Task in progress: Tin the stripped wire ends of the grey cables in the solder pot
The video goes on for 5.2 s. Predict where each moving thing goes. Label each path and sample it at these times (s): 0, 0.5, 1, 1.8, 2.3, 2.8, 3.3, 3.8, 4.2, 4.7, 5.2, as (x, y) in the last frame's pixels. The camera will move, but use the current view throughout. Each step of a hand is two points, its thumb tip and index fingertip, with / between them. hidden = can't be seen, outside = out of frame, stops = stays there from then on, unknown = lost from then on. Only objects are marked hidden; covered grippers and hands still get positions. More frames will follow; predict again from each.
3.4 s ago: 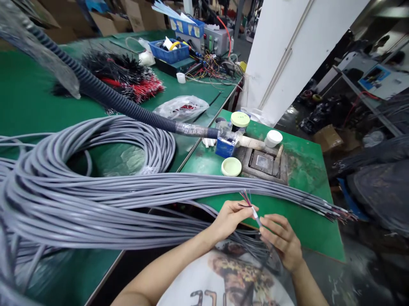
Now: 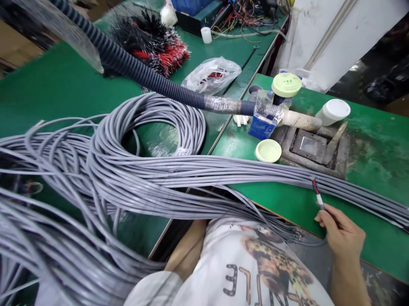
grey cable with stripped wire ends: (322, 207) (353, 239) hidden hidden hidden hidden hidden hidden hidden hidden hidden
grey cable with stripped wire ends: hidden hidden hidden (332, 234) (310, 232) (305, 225) (299, 224) (296, 221) (323, 251) (326, 260) (330, 237)
right hand: (321, 212)/(321, 205) (351, 230)/(352, 221) (335, 291)/(332, 295) (345, 267)/(326, 246) (311, 238)/(301, 237) (304, 233)/(296, 232) (298, 229)/(291, 228) (293, 228)/(289, 226) (327, 225)/(295, 217) (323, 235)/(314, 234) (313, 222)/(314, 231)

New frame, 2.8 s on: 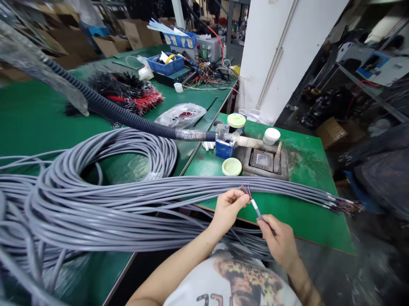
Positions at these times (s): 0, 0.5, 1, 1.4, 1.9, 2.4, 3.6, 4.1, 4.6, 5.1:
grey cable with stripped wire ends: (259, 214) (255, 215) (254, 215) (271, 229) (273, 235) (274, 217) (271, 201) (292, 195) (289, 194) (278, 198)
left hand: (250, 196)/(247, 201) (245, 196)/(245, 198) (251, 194)/(248, 192) (261, 215)/(268, 214) (262, 215)/(260, 219) (237, 198)/(233, 208) (240, 207)/(241, 208) stops
right hand: (260, 222)/(257, 226) (255, 220)/(253, 223) (254, 222)/(253, 224) (270, 208)/(253, 212) (267, 215)/(264, 218) (262, 209)/(265, 217) (235, 163)/(238, 166) (272, 157)/(275, 163) (269, 159)/(274, 163) (245, 159)/(250, 164)

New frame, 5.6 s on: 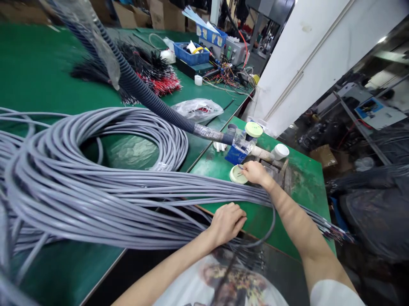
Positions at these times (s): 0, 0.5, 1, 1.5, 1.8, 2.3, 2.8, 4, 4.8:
grey cable with stripped wire ends: (274, 219) (291, 216) (287, 214) (284, 219) (266, 232) (267, 237) (263, 244) (261, 250) (260, 253)
left hand: (245, 218)/(245, 219) (245, 219)/(245, 219) (245, 219)/(245, 219) (250, 213)/(250, 214) (256, 205)/(257, 202) (259, 221)/(264, 220) (267, 230)/(268, 235) (268, 238)/(264, 245) (267, 243)/(262, 247)
right hand: (242, 171)/(245, 173) (273, 172)/(276, 178) (274, 174)/(276, 178) (270, 185)/(272, 195) (254, 201)/(257, 212) (264, 217)/(260, 208) (271, 223)/(265, 222) (268, 208)/(265, 219) (279, 204)/(274, 214)

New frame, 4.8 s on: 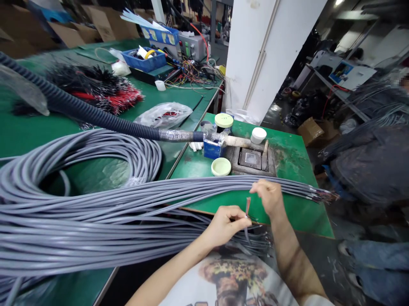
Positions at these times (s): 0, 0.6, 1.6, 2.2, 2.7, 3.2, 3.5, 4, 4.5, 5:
grey cable with stripped wire ends: (246, 231) (245, 226) (241, 228) (237, 226) (236, 218) (270, 174) (264, 172) (260, 173) (274, 180) (270, 176)
left hand: (251, 221)/(248, 226) (246, 214)/(244, 220) (239, 213)/(242, 223) (236, 211)/(239, 213) (228, 192)/(234, 189) (225, 217)/(231, 209) (223, 216)/(228, 210) (221, 213)/(228, 209) (220, 210)/(226, 206) (222, 210)/(227, 207)
right hand: (257, 183)/(254, 194) (245, 199)/(245, 208) (242, 199)/(237, 203) (243, 194)/(242, 198) (237, 218)/(228, 212) (242, 154)/(237, 153) (234, 151)/(230, 151) (230, 150)/(227, 151) (268, 144)/(265, 144) (266, 145)/(264, 146)

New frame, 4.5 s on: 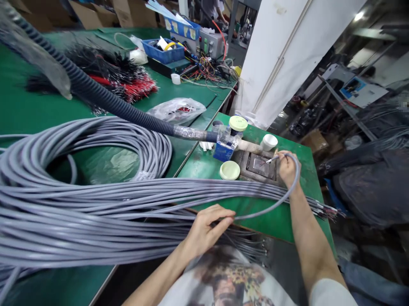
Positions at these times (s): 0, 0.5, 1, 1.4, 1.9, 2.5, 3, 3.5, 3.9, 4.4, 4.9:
grey cable with stripped wire ends: (288, 194) (282, 188) (251, 201) (249, 227) (251, 229) (253, 228) (256, 235) (257, 231) (255, 230) (256, 227) (263, 230)
left hand: (231, 219)/(237, 215) (232, 218)/(237, 216) (242, 205)/(248, 203) (247, 216)/(250, 219) (251, 218)/(254, 222) (255, 218)/(254, 227) (259, 222)/(255, 231) (253, 214)/(252, 210) (253, 208)/(249, 211) (248, 203)/(246, 208) (250, 208)/(248, 212)
right hand: (282, 155)/(278, 154) (279, 155)/(275, 155) (259, 217)/(254, 210) (259, 241)/(250, 235) (254, 237)/(252, 235) (253, 234)/(251, 230) (256, 234)/(253, 240) (257, 231)/(252, 232) (256, 230)/(251, 230) (256, 228)/(252, 227) (254, 210)/(253, 215)

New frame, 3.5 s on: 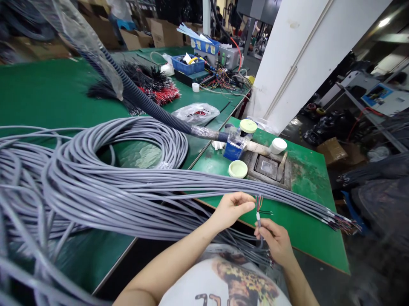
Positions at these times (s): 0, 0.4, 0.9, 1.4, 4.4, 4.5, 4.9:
left hand: (256, 207)/(256, 205) (257, 201)/(253, 205) (253, 198)/(250, 203) (254, 202)/(252, 207) (261, 203)/(262, 198) (262, 200)/(262, 195) (270, 236)/(269, 236)
right hand: (260, 227)/(255, 228) (260, 226)/(254, 227) (259, 224)/(256, 223) (257, 205)/(256, 210) (237, 237)/(239, 252) (238, 242)/(238, 253) (325, 251)/(309, 234)

